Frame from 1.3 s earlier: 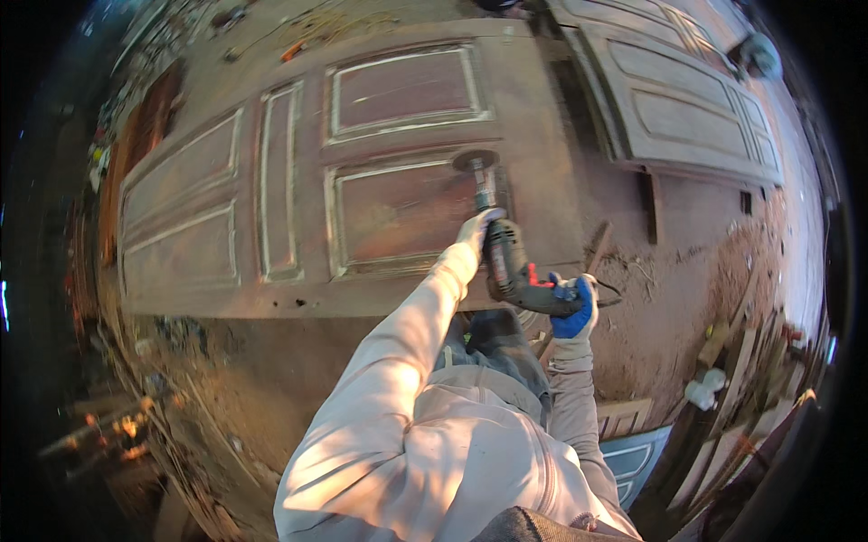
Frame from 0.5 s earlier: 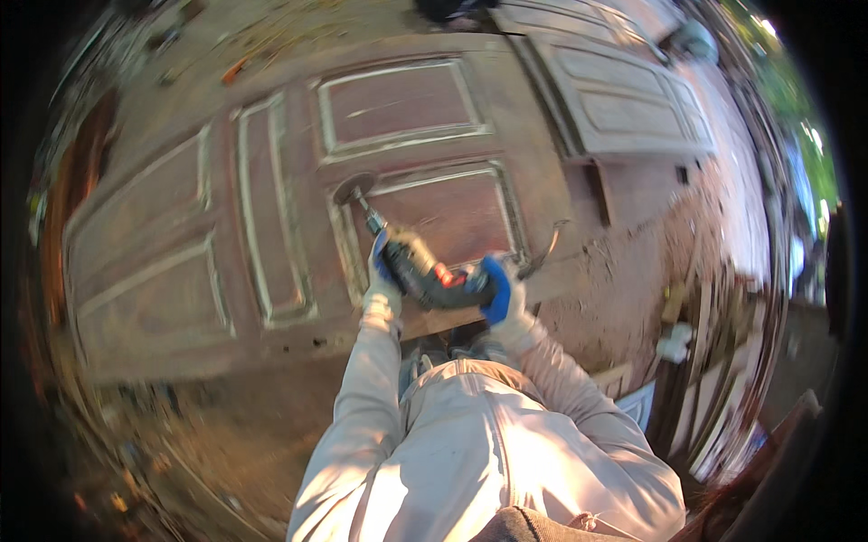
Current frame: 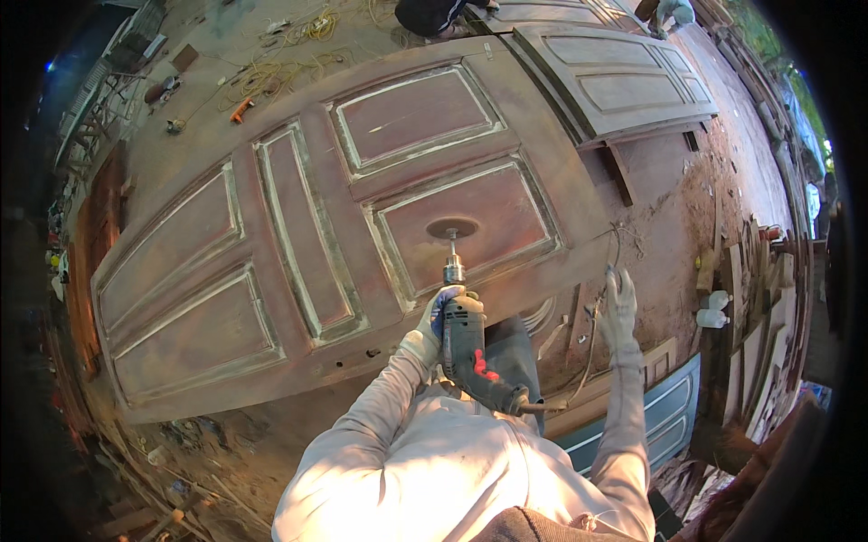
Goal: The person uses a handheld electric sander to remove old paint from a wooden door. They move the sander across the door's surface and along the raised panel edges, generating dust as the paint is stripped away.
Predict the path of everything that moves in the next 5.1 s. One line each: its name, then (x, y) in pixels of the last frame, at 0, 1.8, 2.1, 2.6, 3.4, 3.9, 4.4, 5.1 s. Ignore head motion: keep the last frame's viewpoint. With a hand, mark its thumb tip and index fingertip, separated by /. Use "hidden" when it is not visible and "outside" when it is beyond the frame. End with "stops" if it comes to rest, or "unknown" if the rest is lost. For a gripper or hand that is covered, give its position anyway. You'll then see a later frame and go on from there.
electric drill with sanding disc: (464, 339) (424, 241) (427, 239) (400, 249) (450, 233) (471, 223) (455, 224) (494, 209)
left hand: (457, 288)/(471, 297) (405, 206)/(412, 213) (408, 205)/(414, 211) (386, 214)/(391, 220) (432, 197)/(436, 206) (451, 189)/(454, 198) (433, 192)/(439, 199) (469, 181)/(474, 187)
right hand: (595, 307)/(611, 274) (514, 227)/(500, 244) (518, 226)/(504, 241) (496, 236)/(483, 250) (537, 233)/(526, 244) (559, 222)/(549, 232) (546, 216)/(536, 226) (583, 197)/(574, 207)

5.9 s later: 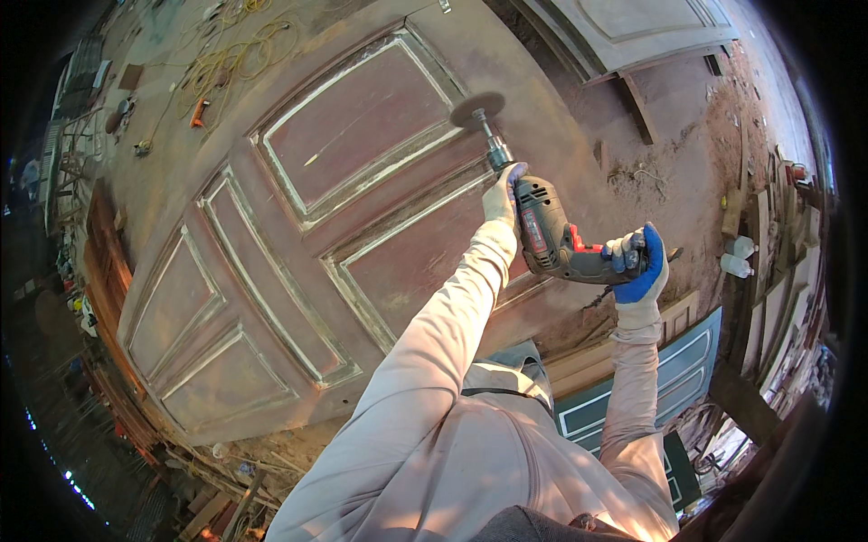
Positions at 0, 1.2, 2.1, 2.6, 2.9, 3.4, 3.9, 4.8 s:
electric drill with sanding disc: (541, 222) (510, 228) (491, 226) (512, 213) (518, 202) (466, 234) (511, 212) (498, 226)
left hand: (511, 164)/(516, 168) (478, 171)/(489, 177) (470, 167)/(480, 174) (492, 153)/(495, 163) (496, 143)/(501, 153) (438, 177)/(450, 183) (486, 152)/(493, 160) (468, 167)/(480, 174)
right hand: (651, 228)/(640, 246) (627, 196)/(616, 219) (611, 198)/(597, 222) (627, 182)/(614, 203) (632, 156)/(617, 177) (579, 179)/(568, 205) (626, 165)/(608, 189) (609, 186)/(593, 210)

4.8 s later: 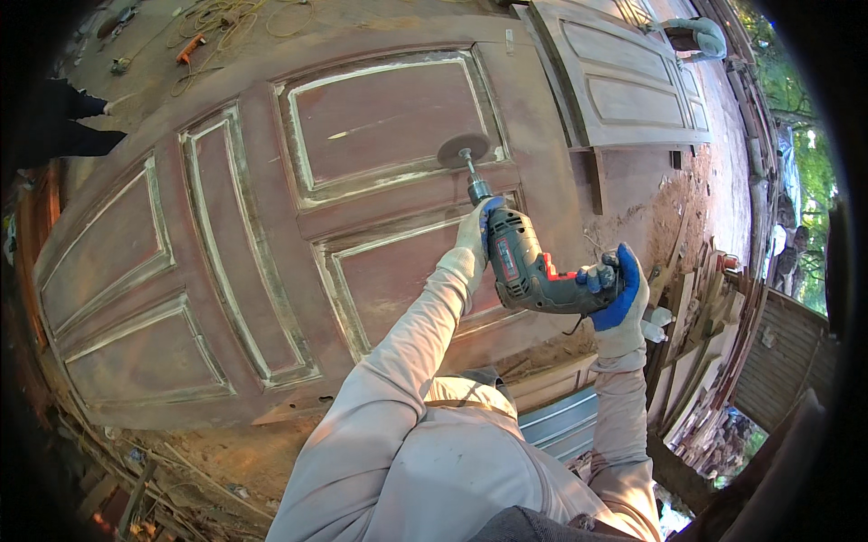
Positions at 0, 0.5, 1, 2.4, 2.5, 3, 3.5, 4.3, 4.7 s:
electric drill with sanding disc: (515, 256) (504, 260) (518, 253) (478, 271) (478, 270) (475, 273) (456, 279) (518, 262) (530, 265)
left hand: (489, 198)/(496, 207) (482, 201)/(488, 209) (498, 194)/(504, 204) (456, 210)/(464, 216) (457, 212)/(465, 219) (455, 215)/(463, 224) (434, 224)/(443, 230) (494, 208)/(503, 218) (513, 213)/(516, 220)
right hand: (625, 247)/(612, 262) (615, 256)/(601, 270) (629, 248)/(614, 261) (593, 267)/(575, 283) (594, 269)/(575, 287) (588, 280)/(569, 296) (569, 289)/(548, 307) (630, 256)/(617, 270) (636, 274)/(626, 288)

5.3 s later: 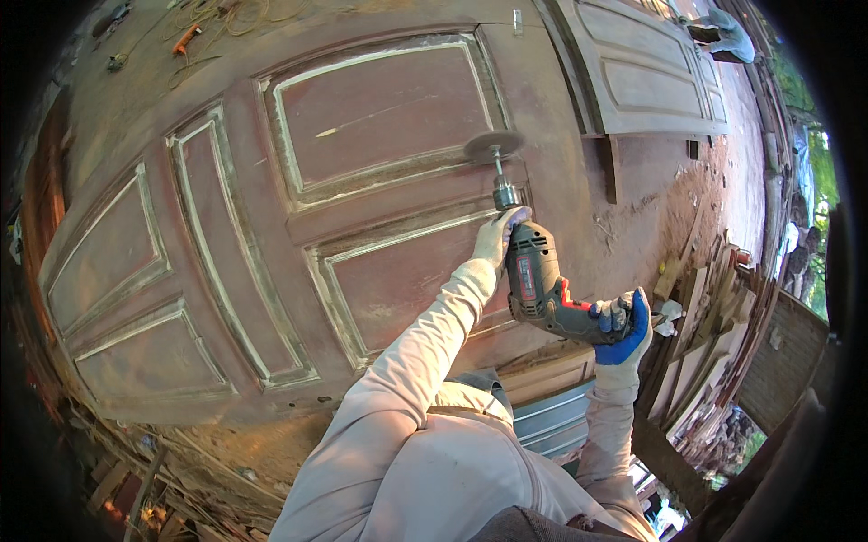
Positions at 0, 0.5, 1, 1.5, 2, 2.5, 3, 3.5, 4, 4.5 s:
electric drill with sanding disc: (533, 270) (512, 280) (510, 280) (456, 294) (405, 295) (355, 307) (346, 312) (344, 317) (390, 292) (489, 208)
left hand: (516, 210)/(518, 219) (490, 220)/(500, 223) (484, 223)/(494, 224) (425, 233)/(438, 236) (376, 236)/(392, 238) (333, 239)/(348, 243) (333, 239)/(347, 244) (331, 239)/(342, 245) (374, 227)/(384, 231) (474, 136)/(483, 149)
right hand: (642, 293)/(629, 307) (626, 295)/(610, 313) (627, 296)/(611, 313) (576, 303)/(558, 324) (527, 288)/(513, 309) (467, 294)/(447, 318) (447, 323)/(425, 340) (436, 340)/(412, 354) (494, 321)/(476, 334) (618, 244)/(594, 248)

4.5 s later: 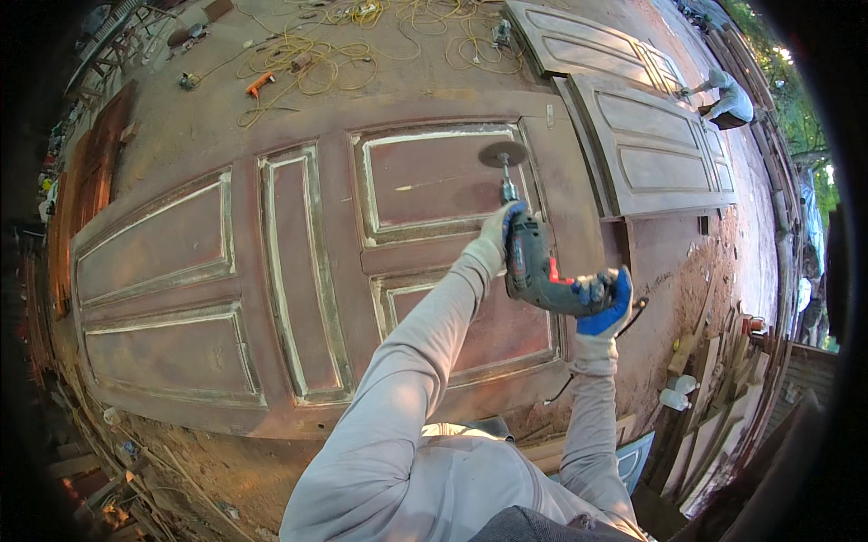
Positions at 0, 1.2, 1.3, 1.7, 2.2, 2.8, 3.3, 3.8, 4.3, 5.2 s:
electric drill with sanding disc: (528, 256) (432, 206) (454, 203) (407, 208) (476, 201) (420, 207) (460, 205) (411, 207) (480, 202) (460, 201)
left hand: (516, 204)/(523, 214) (413, 161)/(422, 171) (436, 159)/(443, 170) (390, 165)/(398, 172) (467, 157)/(472, 163) (407, 166)/(414, 169) (448, 162)/(454, 167) (398, 168)/(406, 171) (466, 160)/(470, 165) (445, 162)/(451, 166)
right hand: (625, 274)/(606, 278) (509, 176)/(496, 187) (532, 182)/(519, 191) (495, 180)/(481, 192) (568, 188)/(552, 196) (508, 188)/(495, 198) (549, 192)/(534, 200) (501, 183)/(487, 195) (567, 185)/(555, 193) (550, 185)/(535, 194)

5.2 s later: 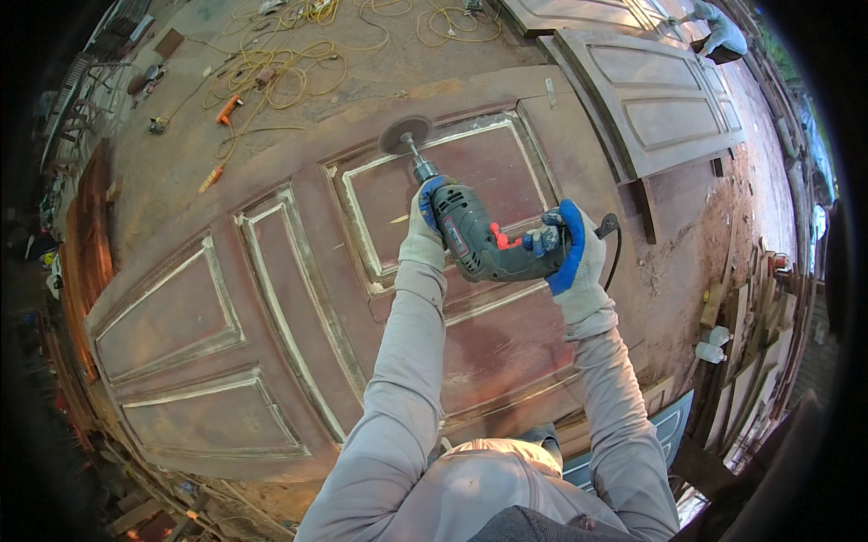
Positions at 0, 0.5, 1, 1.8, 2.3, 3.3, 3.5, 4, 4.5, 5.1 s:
electric drill with sanding disc: (465, 232) (522, 212) (556, 201) (549, 207) (551, 206) (532, 211) (500, 220) (504, 222) (536, 211) (442, 235)
left hand: (439, 179)/(447, 181) (496, 161)/(504, 163) (535, 151)/(541, 155) (524, 158)/(529, 161) (531, 154)/(537, 159) (507, 161)/(514, 165) (476, 167)/(483, 171) (478, 168)/(486, 172) (507, 157)/(513, 162) (414, 182)/(424, 183)
right hand: (571, 203)/(554, 218) (623, 193)/(609, 206) (652, 191)/(638, 200) (644, 201)/(631, 208) (648, 203)/(633, 212) (633, 197)/(618, 209) (604, 199)/(588, 214) (607, 197)/(591, 213) (636, 186)/(622, 200) (537, 190)/(523, 208)

